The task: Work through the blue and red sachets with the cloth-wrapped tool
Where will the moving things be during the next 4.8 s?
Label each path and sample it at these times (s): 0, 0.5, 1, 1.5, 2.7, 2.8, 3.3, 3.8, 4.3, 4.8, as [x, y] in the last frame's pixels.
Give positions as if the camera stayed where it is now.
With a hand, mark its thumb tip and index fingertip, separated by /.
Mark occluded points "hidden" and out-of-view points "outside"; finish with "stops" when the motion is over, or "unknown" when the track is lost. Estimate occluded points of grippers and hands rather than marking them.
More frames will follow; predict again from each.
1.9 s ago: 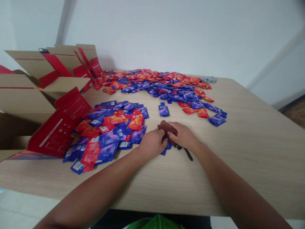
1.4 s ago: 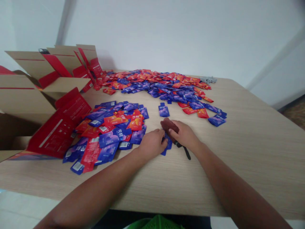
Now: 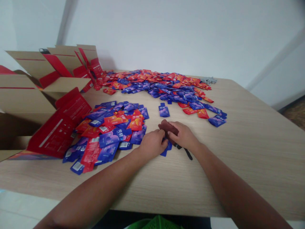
right hand: [170, 133]/[165, 123] [170, 131]/[168, 123] [170, 133]/[165, 124] [170, 131]/[168, 123] [170, 132]/[166, 124] [170, 132]/[167, 124] [172, 129]/[171, 123] stops

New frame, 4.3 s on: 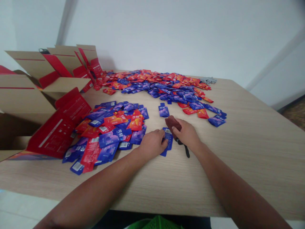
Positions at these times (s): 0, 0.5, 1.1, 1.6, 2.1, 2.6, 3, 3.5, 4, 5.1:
blue sachet: [168, 141] [168, 140] [170, 148] [170, 147] [173, 142] [168, 138] stops
left hand: [166, 140]/[163, 139] [166, 140]/[164, 139] [166, 146]/[175, 144] [167, 145]/[175, 142] [166, 142]/[168, 138] [166, 142]/[165, 136] [166, 142]/[165, 135] [168, 143]/[164, 137] [168, 143]/[166, 135] [169, 144]/[167, 135]

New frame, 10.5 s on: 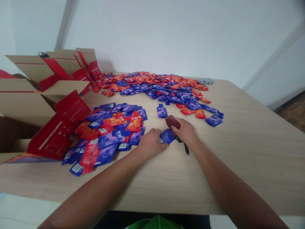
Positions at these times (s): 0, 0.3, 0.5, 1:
blue sachet: [167, 137] [167, 136] [165, 131] [102, 104]
left hand: [166, 144]/[161, 134] [164, 143]/[160, 136] [160, 135]/[159, 134] [105, 109]/[100, 108]

